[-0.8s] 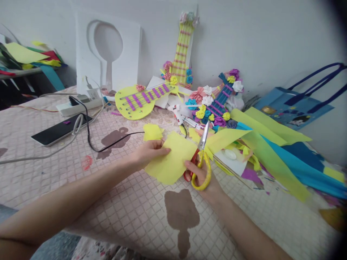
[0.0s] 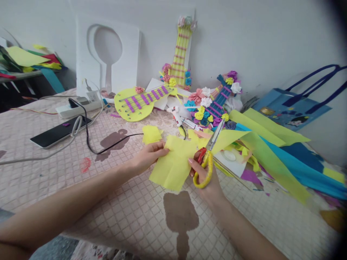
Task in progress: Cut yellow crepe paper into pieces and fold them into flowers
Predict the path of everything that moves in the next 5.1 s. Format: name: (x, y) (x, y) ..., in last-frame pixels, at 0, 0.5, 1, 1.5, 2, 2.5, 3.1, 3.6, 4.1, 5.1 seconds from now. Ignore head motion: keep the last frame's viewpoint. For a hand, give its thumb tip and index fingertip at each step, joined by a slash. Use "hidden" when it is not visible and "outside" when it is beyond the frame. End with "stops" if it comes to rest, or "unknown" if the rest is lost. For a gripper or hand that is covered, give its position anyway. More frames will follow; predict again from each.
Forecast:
scissors with red and yellow handles: (207, 153) (212, 155) (196, 155) (193, 158) (191, 158) (193, 157) (185, 162) (188, 159) (187, 160) (196, 156)
yellow crepe paper piece: (173, 163) (173, 175) (168, 171) (168, 173) (164, 174) (163, 177) (166, 192) (158, 182) (160, 180) (163, 170)
left hand: (172, 151)/(171, 151) (168, 149)/(168, 155) (173, 161)/(173, 150) (175, 155)/(170, 159) (173, 158)/(169, 162) (171, 159)/(168, 161) (177, 174)/(173, 175) (170, 160)/(165, 164) (168, 160)/(165, 164) (165, 160)/(161, 163)
right hand: (190, 159)/(196, 158) (192, 161)/(198, 158) (189, 158)/(189, 163) (180, 167)/(187, 167) (179, 168)/(186, 167) (182, 167)/(187, 166) (174, 176)/(181, 170) (178, 171)/(184, 169) (176, 175)/(183, 169) (184, 166)/(189, 165)

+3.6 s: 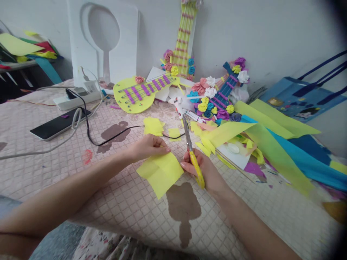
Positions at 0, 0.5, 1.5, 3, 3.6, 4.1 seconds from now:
scissors with red and yellow handles: (191, 151) (190, 152) (199, 147) (189, 151) stops
yellow crepe paper piece: (160, 173) (162, 172) (165, 161) (169, 180) (169, 184) (166, 179)
left hand: (172, 152)/(167, 156) (170, 152)/(167, 156) (167, 152)/(163, 155) (173, 175)/(169, 173) (175, 175)/(167, 173) (174, 164)/(166, 167)
right hand: (180, 163)/(186, 161) (179, 167)/(186, 161) (186, 158)/(192, 157) (178, 164)/(185, 160) stops

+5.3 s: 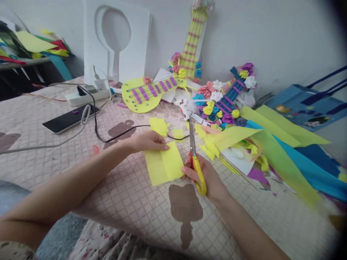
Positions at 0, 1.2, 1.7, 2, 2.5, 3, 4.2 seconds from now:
scissors with red and yellow handles: (194, 157) (205, 147) (202, 148) (195, 149) (190, 153) (190, 154) (199, 150)
yellow crepe paper piece: (164, 164) (173, 156) (174, 165) (174, 172) (172, 180) (172, 180) (170, 168)
left hand: (171, 149)/(162, 153) (172, 145)/(167, 150) (174, 154)/(171, 157) (176, 161)/(172, 164) (183, 160)/(177, 165) (183, 159)/(177, 164) (176, 148)/(164, 155)
right hand: (180, 170)/(188, 165) (191, 155)/(197, 155) (193, 153)/(195, 159) (185, 159)/(191, 159) (180, 166)/(187, 162) (180, 166)/(187, 162) (187, 160)/(193, 158)

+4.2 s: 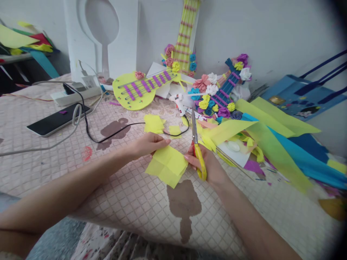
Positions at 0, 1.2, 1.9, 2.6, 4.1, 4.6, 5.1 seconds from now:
scissors with red and yellow handles: (196, 145) (197, 145) (200, 144) (199, 145) (188, 152) (188, 149) (191, 148)
yellow crepe paper piece: (167, 165) (168, 164) (169, 154) (170, 154) (168, 182) (168, 185) (167, 182)
left hand: (172, 145)/(160, 152) (174, 143)/(172, 150) (175, 147)/(172, 148) (174, 148)/(171, 147) (173, 173)/(172, 172) stops
right hand: (184, 157)/(190, 154) (185, 156)/(192, 153) (183, 154)/(192, 153) (183, 154)/(192, 153) (175, 166)/(185, 159) (175, 161)/(184, 157) (178, 159)/(185, 157)

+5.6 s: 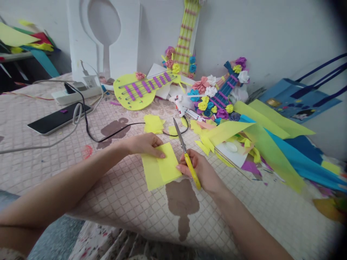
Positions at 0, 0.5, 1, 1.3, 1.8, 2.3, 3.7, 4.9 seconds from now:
scissors with red and yellow handles: (185, 153) (198, 147) (195, 147) (196, 147) (194, 148) (199, 147) (177, 170) (177, 169)
yellow crepe paper piece: (161, 167) (170, 147) (170, 145) (169, 144) (168, 144) (169, 141) (159, 123) (161, 122)
left hand: (167, 160)/(168, 161) (169, 136)/(171, 139) (174, 144)/(173, 140) (175, 145)/(175, 142) (172, 140)/(171, 139) (172, 143)/(173, 140) (160, 126)/(161, 123) (162, 126)/(151, 104)
right hand: (175, 169)/(183, 161) (183, 157)/(190, 154) (182, 155)/(189, 154) (182, 155)/(189, 154) (180, 157)/(187, 155) (187, 153)/(189, 154) (190, 164)/(163, 184) (189, 166)/(164, 183)

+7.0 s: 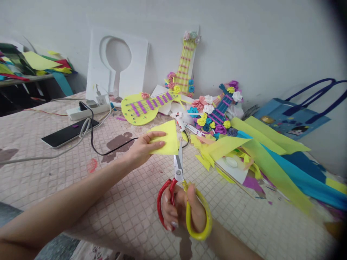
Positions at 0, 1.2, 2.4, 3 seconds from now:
scissors with red and yellow handles: (180, 185) (181, 184) (183, 178) (185, 179)
yellow crepe paper piece: (165, 139) (165, 140) (166, 142) (168, 147)
left hand: (165, 144)/(164, 136) (166, 146)/(165, 138) (167, 148)/(167, 140) (171, 152)/(169, 143)
right hand: (193, 183)/(171, 202) (194, 184)/(170, 198) (192, 183)/(174, 194) (198, 180)/(175, 192)

